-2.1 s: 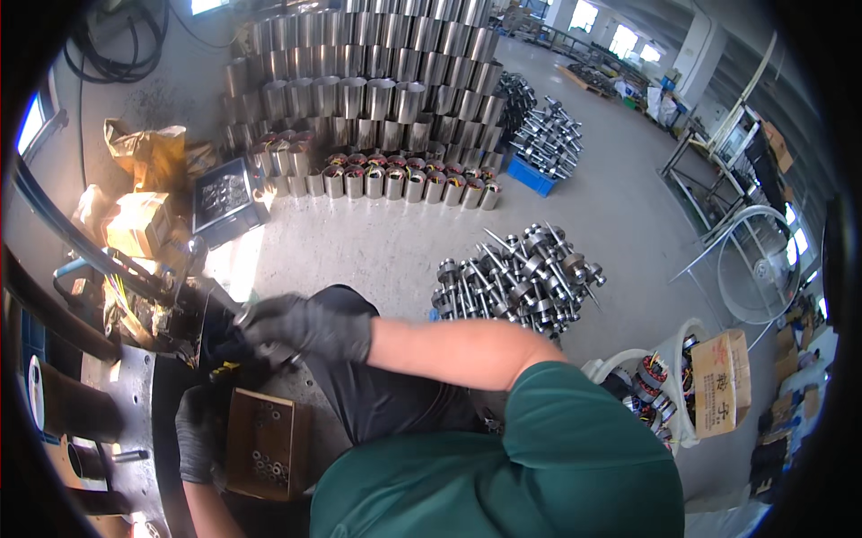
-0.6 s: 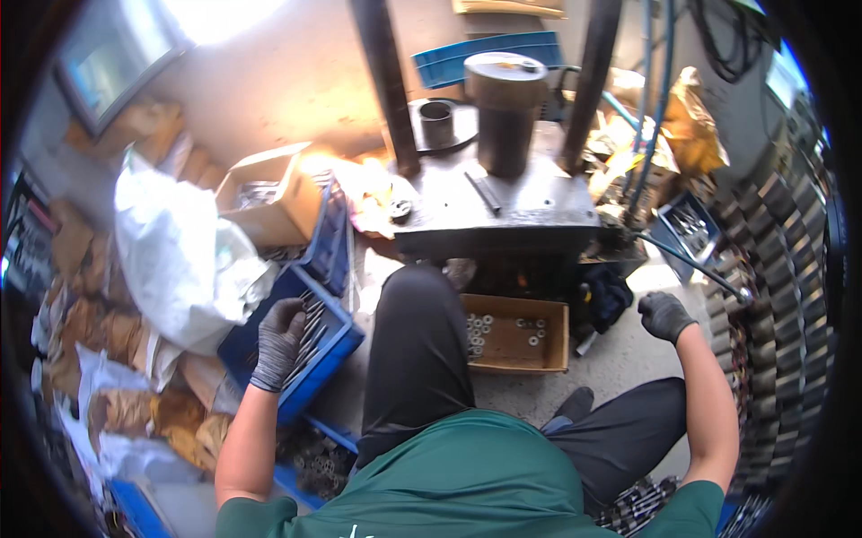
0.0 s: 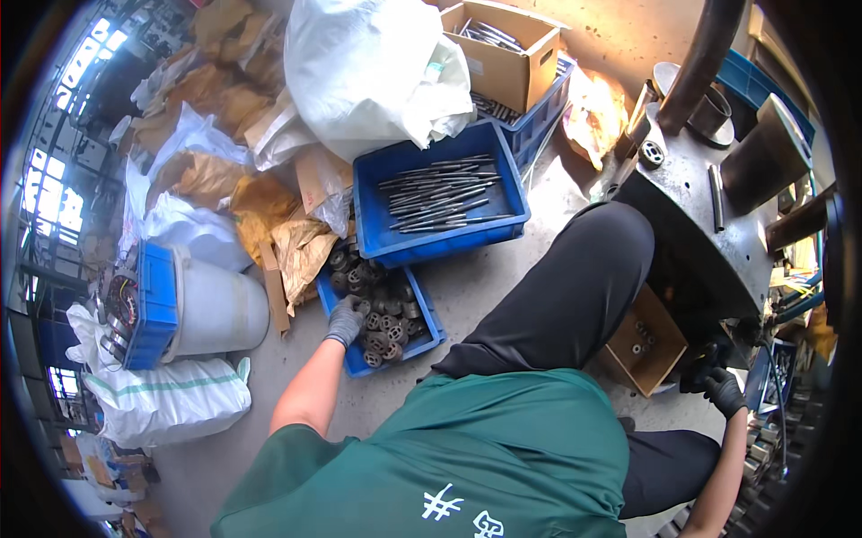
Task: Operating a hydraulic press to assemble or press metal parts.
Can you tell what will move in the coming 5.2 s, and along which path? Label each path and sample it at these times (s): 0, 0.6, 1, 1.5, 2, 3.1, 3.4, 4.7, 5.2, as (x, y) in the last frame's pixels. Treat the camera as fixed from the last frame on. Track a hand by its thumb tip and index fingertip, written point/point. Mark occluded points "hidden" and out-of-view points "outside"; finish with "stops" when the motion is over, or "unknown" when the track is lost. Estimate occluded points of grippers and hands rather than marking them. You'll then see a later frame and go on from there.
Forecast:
thin steel shaft: hidden hidden hidden hidden (535, 148) (710, 185) stops
round metal rotor core: (652, 153) (652, 153) (652, 153) (652, 153) (652, 153) (622, 152) (627, 160) (642, 157) (745, 322)
dark blue cloth: (703, 363) (703, 363) (703, 363) (703, 363) (703, 363) (705, 360) (708, 354) (716, 370) (726, 414)
left hand: (365, 306)/(358, 301) (411, 223)/(409, 213) (405, 229)/(399, 219) (404, 242)/(403, 231) (506, 172)/(506, 166) (644, 143)/(620, 133) (651, 160)/(623, 150) (649, 161)/(645, 148) (745, 339)/(747, 317)
right hand: (706, 381)/(703, 379) (709, 400)/(707, 399) (708, 411)/(705, 411) (699, 424)/(697, 424) (699, 413)/(697, 412) (704, 362)/(708, 363) (703, 355)/(711, 355) (730, 377)/(730, 376) (751, 424)/(754, 410)

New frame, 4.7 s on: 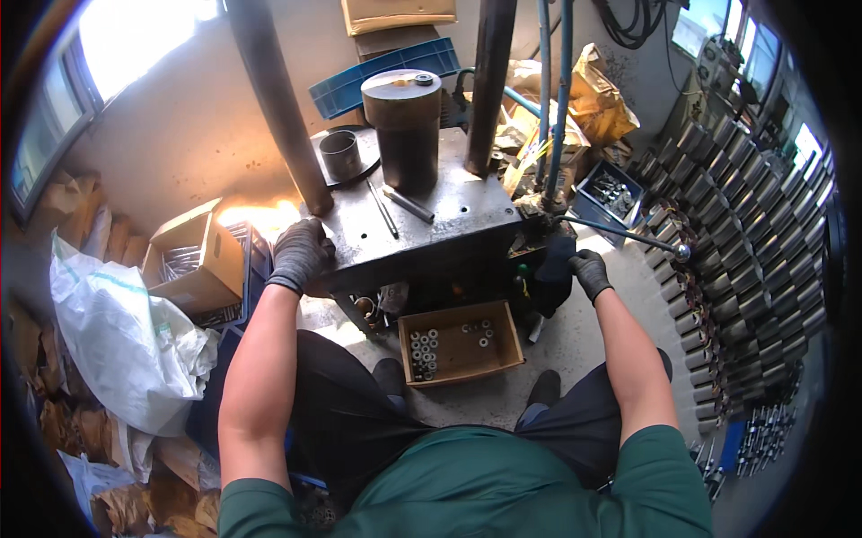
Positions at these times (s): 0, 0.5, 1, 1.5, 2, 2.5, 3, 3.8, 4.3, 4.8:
round metal rotor core: (325, 250) (502, 253) (528, 269) (551, 282) (569, 294) (568, 297) (569, 292) (573, 284) hidden hidden
dark blue cloth: (554, 273) (584, 295) (565, 272) (564, 280) (584, 281) (579, 289) (575, 280) stops
left hand: (329, 249)/(321, 242) (514, 264)/(499, 251) (549, 286)/(539, 270) (565, 295)/(557, 280) (574, 299)/(568, 285) (574, 304)/(566, 287) (568, 302)/(560, 284) (578, 291)/(567, 270) (558, 303)/(559, 284) (557, 308)/(556, 293)
right hand: (569, 261)/(569, 259) (615, 267)/(605, 258) (590, 276)/(577, 268) (556, 286)/(560, 272) (586, 282)/(580, 269) (601, 280)/(578, 274) (566, 289)/(563, 280) (572, 295)/(565, 278) (595, 283)/(580, 271) (573, 283)/(566, 271)

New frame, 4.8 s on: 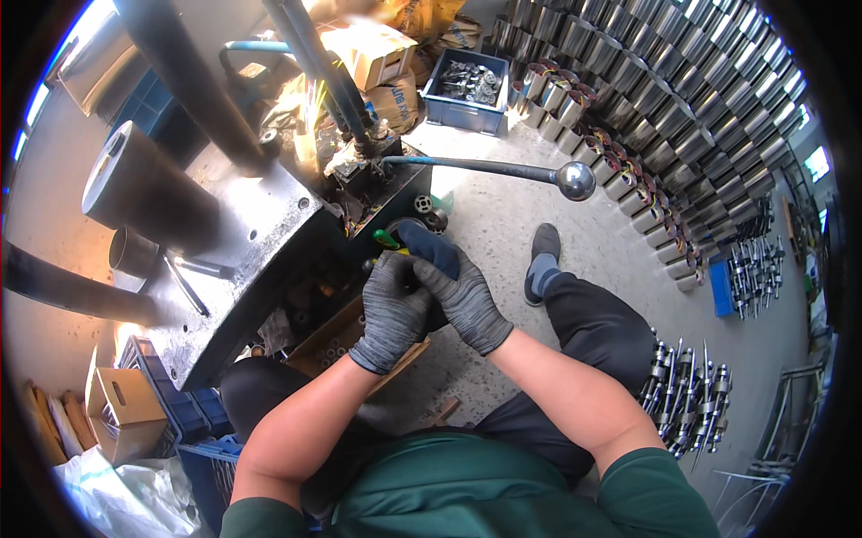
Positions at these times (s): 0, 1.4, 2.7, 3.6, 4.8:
round metal rotor core: hidden hidden (429, 268) (437, 303) hidden
dark blue cloth: (428, 250) (424, 246) (441, 256) (448, 240) (424, 257)
left hand: (430, 283)/(419, 266) (423, 275)/(440, 270) (436, 287)/(428, 269) (432, 319)/(428, 289) (384, 273)/(410, 267)
right hand: (421, 261)/(415, 236) (422, 268)/(431, 243) (458, 240)/(440, 238) (444, 247)/(452, 240) (445, 261)/(426, 229)

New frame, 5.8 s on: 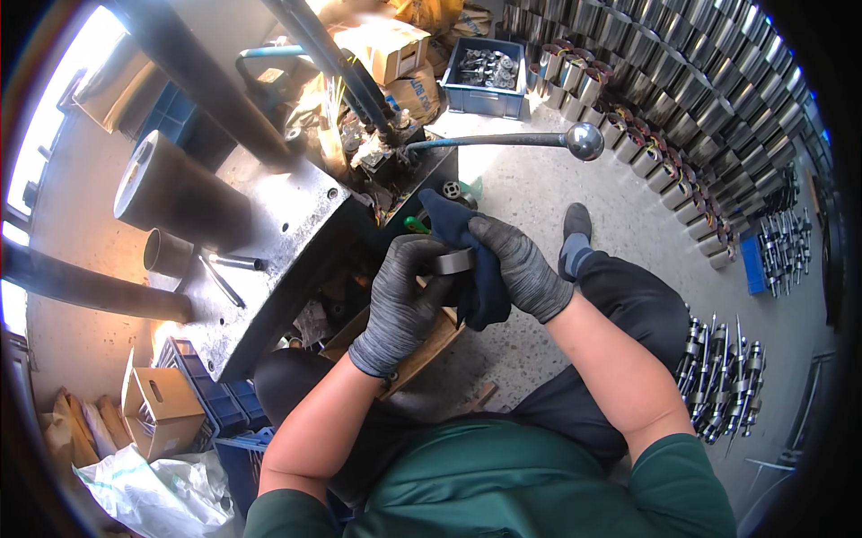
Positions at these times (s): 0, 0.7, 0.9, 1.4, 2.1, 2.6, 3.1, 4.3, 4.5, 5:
round metal rotor core: (454, 262) (453, 262) (450, 265) (453, 268) (456, 273) (450, 263) hidden (480, 307) (470, 307) (446, 308)
dark blue cloth: (473, 256) (472, 251) (471, 253) (474, 256) (472, 259) (476, 263) (444, 248) (477, 229) (439, 255) (466, 185)
left hand: (449, 279)/(439, 250) (454, 280)/(445, 256) (456, 282)/(447, 255) (461, 284)/(452, 257) (459, 288)/(453, 263) (454, 279)/(449, 258) (423, 258)/(444, 258) (477, 330)/(482, 296) (471, 309)/(464, 274) (452, 326)/(444, 297)
right hand: (482, 218)/(452, 218) (470, 236)/(452, 220) (456, 261)/(448, 221) (464, 266)/(452, 229) (457, 276)/(442, 235) (477, 265)/(453, 231) (462, 276)/(445, 226) (479, 230)/(471, 214) (471, 260)/(452, 236) (461, 200)/(470, 177)

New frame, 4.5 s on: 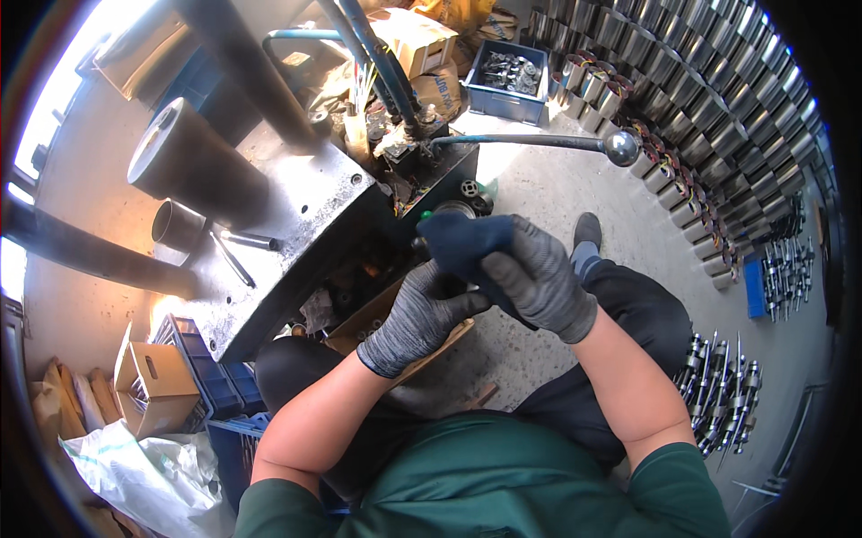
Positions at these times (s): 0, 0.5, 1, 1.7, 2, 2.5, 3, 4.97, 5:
round metal rotor core: (492, 302) (462, 305) (327, 221) (307, 218) (310, 217) (272, 192) (169, 163) (147, 138) (147, 138)
dark blue cloth: (467, 246) (501, 178) (456, 232) stops
left hand: (492, 303)/(486, 269) (473, 319)/(466, 290) (337, 232)/(323, 219) (296, 221)/(276, 201) (321, 224)/(302, 195) (269, 184)/(255, 172) (179, 165)/(150, 152) (303, 477)/(302, 478) (305, 476)/(304, 477)
right hand: (499, 253)/(480, 229) (487, 196)/(496, 174) (468, 211)/(487, 198) (396, 209)/(388, 205) (388, 207)/(392, 204) (399, 228)/(403, 232) (406, 230)/(402, 229) (434, 278)/(439, 272) (435, 280)/(441, 275)

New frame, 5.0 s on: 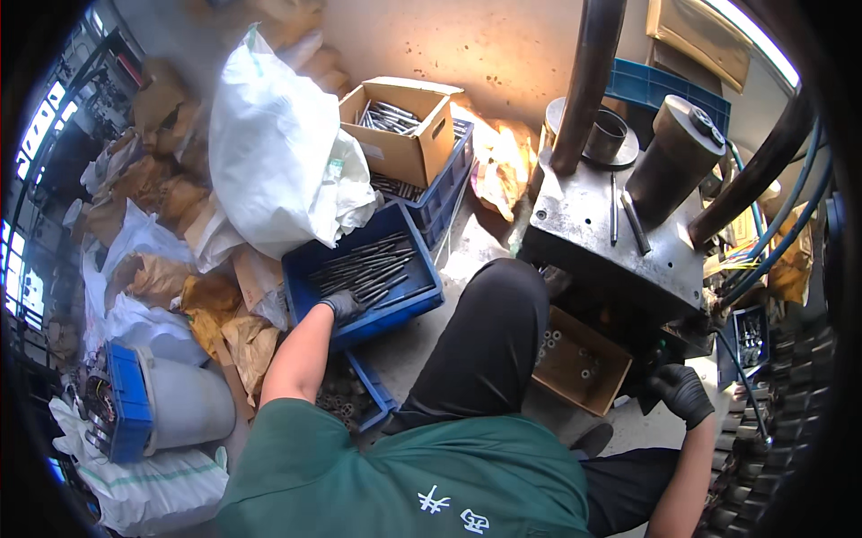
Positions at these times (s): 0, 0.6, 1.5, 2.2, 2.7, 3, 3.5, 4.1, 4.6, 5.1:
thin steel shaft: (613, 210) (613, 210) (613, 210) (613, 210) (613, 210) (613, 210) (613, 210) (613, 210) (614, 200) (598, 200)
small metal washers: hidden hidden hidden hidden hidden hidden hidden hidden (628, 317) (670, 262)
left hand: (363, 311)/(357, 308) (353, 322)/(359, 321) (560, 203)/(561, 195) (589, 212)/(588, 202) (601, 216)/(595, 205) (603, 219)/(599, 207) (604, 217)/(599, 206) (606, 221)/(599, 209) (607, 232)/(606, 195) (590, 199)/(584, 195)
right hand: (656, 383)/(657, 384) (636, 396)/(642, 391) (582, 365)/(579, 360) (565, 365)/(563, 361) (571, 370)/(573, 370) (571, 371)/(570, 370) (565, 376)/(564, 375) (565, 368)/(567, 364) (627, 326)/(626, 311) (675, 260)/(682, 249)

